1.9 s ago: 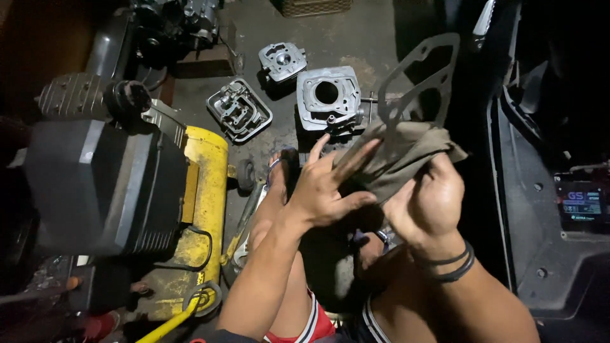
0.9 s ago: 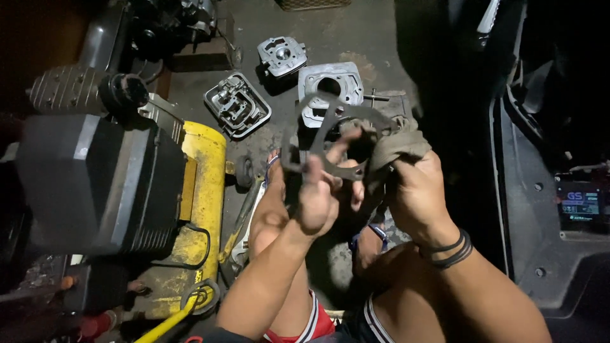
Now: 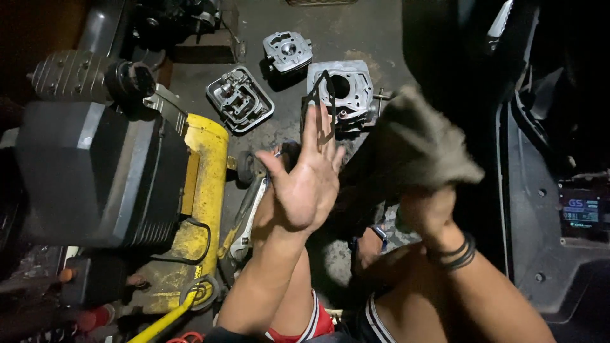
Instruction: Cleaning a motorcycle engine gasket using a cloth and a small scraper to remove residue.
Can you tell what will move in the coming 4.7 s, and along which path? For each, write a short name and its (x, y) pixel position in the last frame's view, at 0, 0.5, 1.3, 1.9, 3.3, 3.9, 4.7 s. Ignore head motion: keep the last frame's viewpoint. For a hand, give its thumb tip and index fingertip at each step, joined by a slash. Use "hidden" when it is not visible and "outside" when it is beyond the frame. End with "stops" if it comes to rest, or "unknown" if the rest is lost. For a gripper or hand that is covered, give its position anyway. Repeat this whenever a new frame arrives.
gray metal engine gasket: (322, 105) (293, 100) (316, 106) (253, 88) (288, 99) (298, 101) (326, 90)
dirty gray-brown cloth: (419, 148) (322, 207) (336, 177) (391, 171) (363, 169) (384, 187) (431, 144)
left hand: (259, 161)/(319, 105) (255, 136)/(284, 96) (285, 108)/(306, 90) (332, 112)/(255, 75) (336, 134)/(310, 94) (341, 162)/(311, 95) (377, 147)/(325, 82)
right hand: (411, 158)/(397, 151) (322, 203)/(315, 213) (340, 188)/(324, 178) (383, 169)/(385, 163) (339, 186)/(340, 177) (369, 211)/(370, 192) (405, 167)/(408, 161)

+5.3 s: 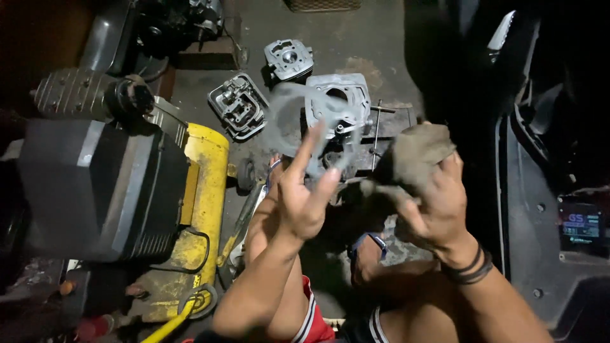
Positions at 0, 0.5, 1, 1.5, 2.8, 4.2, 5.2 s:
gray metal engine gasket: (313, 129) (318, 140) (335, 142) (346, 137) (329, 137) (342, 146) (351, 147)
dirty gray-brown cloth: (412, 162) (411, 164) (396, 166) (378, 178) (369, 165) (376, 163) (381, 167)
left hand: (334, 172)/(317, 121) (317, 166)/(294, 124) (334, 169)/(300, 133) (345, 168)/(334, 144) (342, 162)/(337, 145) (358, 172)/(359, 167) (360, 174)/(360, 170)
right hand: (394, 191)/(395, 168) (419, 184)/(402, 171) (399, 166)/(396, 151) (377, 157)/(384, 175) (350, 159)/(371, 122) (363, 148)/(368, 151) (373, 146)/(377, 143)

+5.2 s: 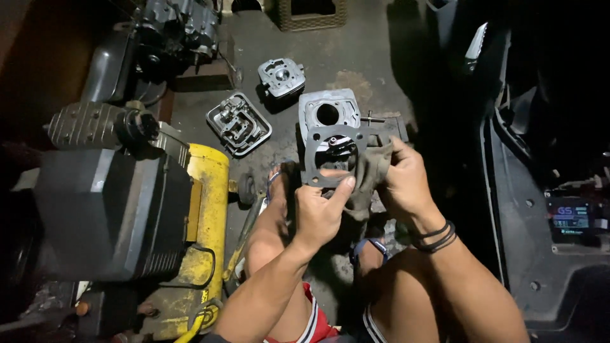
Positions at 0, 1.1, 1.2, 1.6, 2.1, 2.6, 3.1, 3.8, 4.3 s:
gray metal engine gasket: (341, 157) (315, 151) (320, 152) (304, 143) (317, 151) (333, 183) (343, 179) (323, 196) (332, 224)
dirty gray-brown cloth: (371, 174) (354, 174) (358, 173) (354, 177) (336, 186) (383, 180) (368, 183) (372, 175) (359, 184)
left hand: (351, 182)/(351, 178) (334, 173)/(331, 171) (340, 174)/(337, 173) (316, 163)/(325, 155) (322, 170)/(332, 169) (317, 174)/(317, 162) (312, 174)/(301, 149) (308, 178)/(310, 174) (334, 200)/(339, 198)
right hand: (362, 154)/(366, 152) (362, 148)/(360, 160) (369, 146)/(364, 165) (356, 158)/(357, 165) (342, 171)/(346, 169) (369, 172)/(360, 174) (371, 171)/(373, 162) (373, 166)/(377, 147) (352, 195)/(354, 185)

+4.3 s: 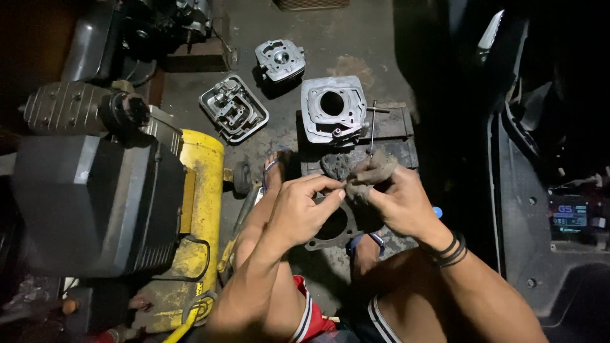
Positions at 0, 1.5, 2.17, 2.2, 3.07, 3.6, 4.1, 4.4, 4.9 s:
gray metal engine gasket: (335, 219) (331, 213) (256, 162) (255, 160) (271, 163) (337, 178) (350, 185) (347, 186) (351, 197)
dirty gray-brown cloth: (371, 179) (378, 186) (356, 202) (358, 198) (317, 124) (333, 97) stops
small dark scraper: hidden hidden (369, 151) (369, 151) (369, 151) (386, 143) (403, 135) (413, 130) (429, 163)
left hand: (339, 194)/(345, 191) (324, 187)/(327, 187) (221, 156)/(227, 156) (219, 159)/(226, 158) (239, 155)/(246, 152) (322, 156)/(321, 153) (337, 163)/(337, 153) (338, 165)/(338, 155) (345, 175)/(349, 166)
right hand: (357, 188)/(360, 178) (364, 194)/(361, 182) (373, 199)/(363, 195) (379, 193)/(366, 184) (351, 67)/(365, 64) (392, 144)/(395, 152) (386, 144)/(394, 138) (399, 134)/(401, 131) (408, 156)/(402, 152)

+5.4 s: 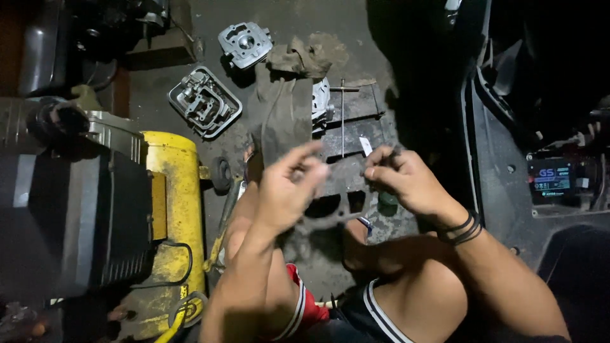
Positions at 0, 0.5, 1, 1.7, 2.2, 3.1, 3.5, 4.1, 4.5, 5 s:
gray metal engine gasket: (330, 198) (299, 159) (242, 162) (267, 166) stops
small dark scraper: (393, 156) (383, 158) (313, 179) (292, 179) (282, 180) (271, 187) (275, 191) (272, 189) (267, 204) (269, 200)
left hand: (326, 170)/(324, 148) (277, 208)/(291, 118) (189, 192)/(260, 113) (225, 181)/(294, 126) (239, 180)/(294, 129) (251, 186)/(298, 131) (250, 183)/(296, 132) (251, 183)/(294, 134) (250, 183)/(289, 134) (249, 185)/(288, 133)
right hand: (368, 172)/(366, 174) (357, 167)/(360, 169) (345, 188)/(336, 165) (342, 187)/(344, 172) (341, 184)/(344, 172) (341, 176)/(342, 172) (338, 180)/(339, 179) (339, 175)/(342, 173) (328, 192)/(329, 191) (329, 187)/(332, 187)

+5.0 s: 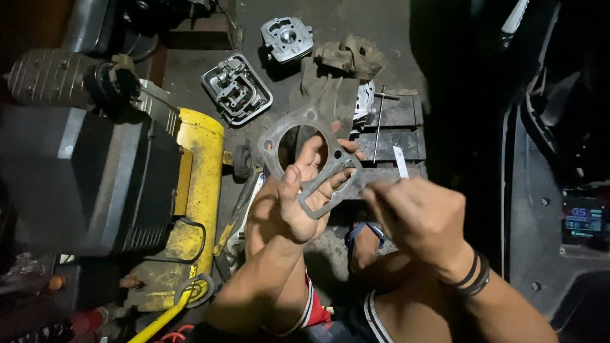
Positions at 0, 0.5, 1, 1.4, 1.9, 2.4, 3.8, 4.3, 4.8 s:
small dark scraper: (365, 188) (361, 190) (362, 189) (370, 176) (369, 176) (371, 179) (348, 199) (358, 189) (364, 181)
left hand: (295, 172)/(335, 127) (292, 172)/(338, 127) (292, 173)/(339, 128) (296, 175)/(342, 132) (295, 176)/(344, 135) (294, 173)/(343, 135) (280, 170)/(331, 128) (274, 168)/(328, 126) (280, 178)/(330, 131)
right hand: (371, 187)/(375, 187) (369, 189)/(371, 188) (373, 188)/(370, 187) (384, 183)/(382, 177) (380, 184)/(382, 180) (379, 185)/(382, 183) (361, 203)/(362, 201) (370, 188)/(370, 185) (374, 184)/(379, 187)

